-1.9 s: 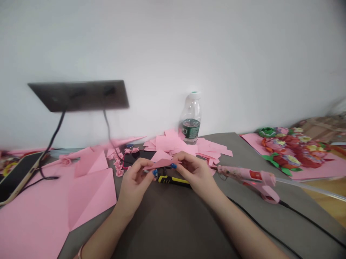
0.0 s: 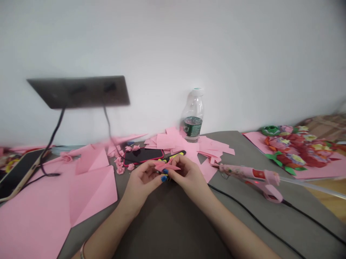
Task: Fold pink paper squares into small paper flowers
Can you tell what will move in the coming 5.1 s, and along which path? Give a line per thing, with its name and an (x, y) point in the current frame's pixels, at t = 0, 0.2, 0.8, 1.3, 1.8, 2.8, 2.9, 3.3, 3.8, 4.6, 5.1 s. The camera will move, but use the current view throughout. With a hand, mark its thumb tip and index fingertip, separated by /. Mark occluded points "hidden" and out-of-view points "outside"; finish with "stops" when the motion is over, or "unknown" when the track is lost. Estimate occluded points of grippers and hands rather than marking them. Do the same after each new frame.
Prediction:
small folded pink paper: (167, 167) (164, 166) (163, 174) (165, 176) (164, 175) (164, 171) (163, 171) (157, 170) (156, 174) (163, 170) (162, 170)
left hand: (166, 174)/(165, 166) (164, 171)/(164, 164) (161, 166)/(163, 171) (167, 173)/(162, 185) (167, 173)/(168, 185) (161, 170)/(161, 184) (160, 170)/(159, 184) (155, 162)/(155, 162) (157, 164)/(157, 164) (163, 168)/(163, 165) (164, 171)/(164, 165)
right hand: (165, 169)/(174, 171) (164, 169)/(174, 167) (163, 170)/(169, 177) (165, 167)/(174, 179) (170, 162)/(173, 174) (168, 164)/(173, 176) (168, 165)/(172, 177) (169, 170)/(163, 172) (165, 177)/(157, 178) (166, 168)/(170, 171) (164, 167)/(169, 167)

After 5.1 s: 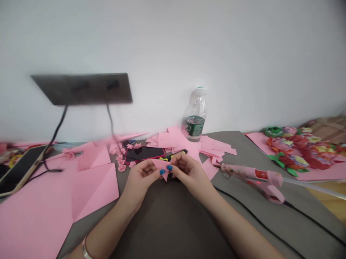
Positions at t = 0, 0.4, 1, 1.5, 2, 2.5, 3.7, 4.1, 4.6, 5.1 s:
left hand: (166, 169)/(165, 163) (166, 169)/(166, 164) (169, 171)/(167, 165) (169, 171)/(168, 162) (167, 170)/(170, 160) (168, 170)/(167, 174) (166, 166)/(167, 170) (162, 164)/(163, 165) (163, 165)/(163, 163) (163, 165)/(165, 166)
right hand: (166, 165)/(171, 166) (166, 166)/(170, 169) (167, 166)/(171, 169) (168, 166)/(171, 170) (168, 169)/(175, 175) (168, 168)/(168, 164) (172, 166)/(169, 173) (169, 170)/(163, 175) (166, 173)/(163, 179) (164, 169)/(167, 174)

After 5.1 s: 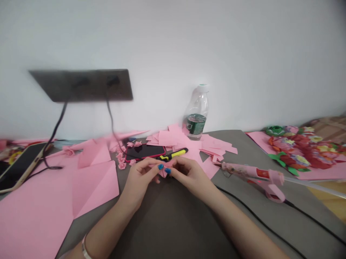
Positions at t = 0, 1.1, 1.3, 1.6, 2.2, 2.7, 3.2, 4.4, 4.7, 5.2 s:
small folded pink paper: (165, 168) (167, 168) (169, 171) (167, 169) (167, 163) (161, 162) (164, 163) (165, 166) (163, 163) (162, 165)
left hand: (164, 163)/(166, 164) (171, 173)/(168, 172) (175, 177)/(172, 175) (173, 174)/(170, 174) (169, 168)/(167, 168) (167, 166)/(165, 162) (165, 164)/(165, 162) (161, 166)/(166, 163) (161, 165)/(166, 164) (163, 163)/(164, 164)
right hand: (165, 167)/(168, 172) (169, 165)/(174, 171) (171, 166)/(180, 174) (171, 164)/(176, 171) (169, 163)/(171, 166) (169, 168)/(165, 164) (170, 165)/(166, 163) (169, 166)/(168, 165) (171, 169)/(171, 167) (171, 171)/(169, 173)

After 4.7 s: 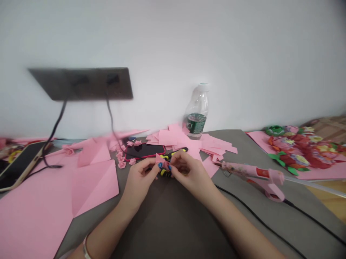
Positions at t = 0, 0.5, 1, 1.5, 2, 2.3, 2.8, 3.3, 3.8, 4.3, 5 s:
small folded pink paper: (162, 162) (162, 164) (161, 163) (163, 163) (163, 162) (163, 163) (166, 163) (165, 164) (161, 162) (163, 170) (165, 171)
left hand: (161, 164)/(166, 163) (163, 162)/(164, 163) (163, 162)/(164, 163) (164, 163)/(165, 164) (168, 167)/(166, 166) (168, 167)/(166, 167) (170, 169)/(168, 164) (171, 170)/(168, 163) (167, 166)/(167, 165) (166, 171)/(168, 173) (167, 167)/(165, 179)
right hand: (171, 168)/(171, 167) (171, 170)/(168, 172) (166, 172)/(165, 172) (166, 167)/(169, 169) (167, 166)/(170, 166) (167, 165)/(169, 168) (168, 163)/(173, 170) (167, 165)/(172, 172) (168, 167)/(170, 172) (168, 169)/(162, 166) (171, 163)/(166, 164)

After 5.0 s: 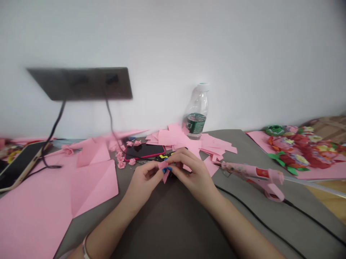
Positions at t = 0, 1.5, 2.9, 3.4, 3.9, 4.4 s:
left hand: (167, 167)/(165, 179) (168, 167)/(164, 181) (169, 169)/(167, 178) (170, 168)/(167, 179) (166, 166)/(168, 169) (169, 169)/(172, 164)
right hand: (170, 163)/(165, 164) (172, 164)/(167, 166) (177, 166)/(172, 166) (172, 163)/(170, 167) (171, 164)/(166, 165) (176, 163)/(169, 162)

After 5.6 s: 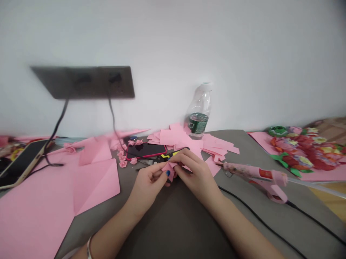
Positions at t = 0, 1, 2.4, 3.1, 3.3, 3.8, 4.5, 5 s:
left hand: (173, 171)/(177, 164) (170, 166)/(173, 160) (172, 169)/(170, 163) (167, 164)/(169, 162) (168, 164)/(169, 163) (168, 164)/(169, 165) (167, 166)/(169, 169) (170, 167)/(171, 170)
right hand: (177, 162)/(170, 166) (173, 165)/(166, 167) (171, 164)/(172, 168) (172, 161)/(175, 167) (173, 159)/(176, 167) (174, 160)/(176, 166) (171, 162)/(176, 172) (170, 165)/(174, 173)

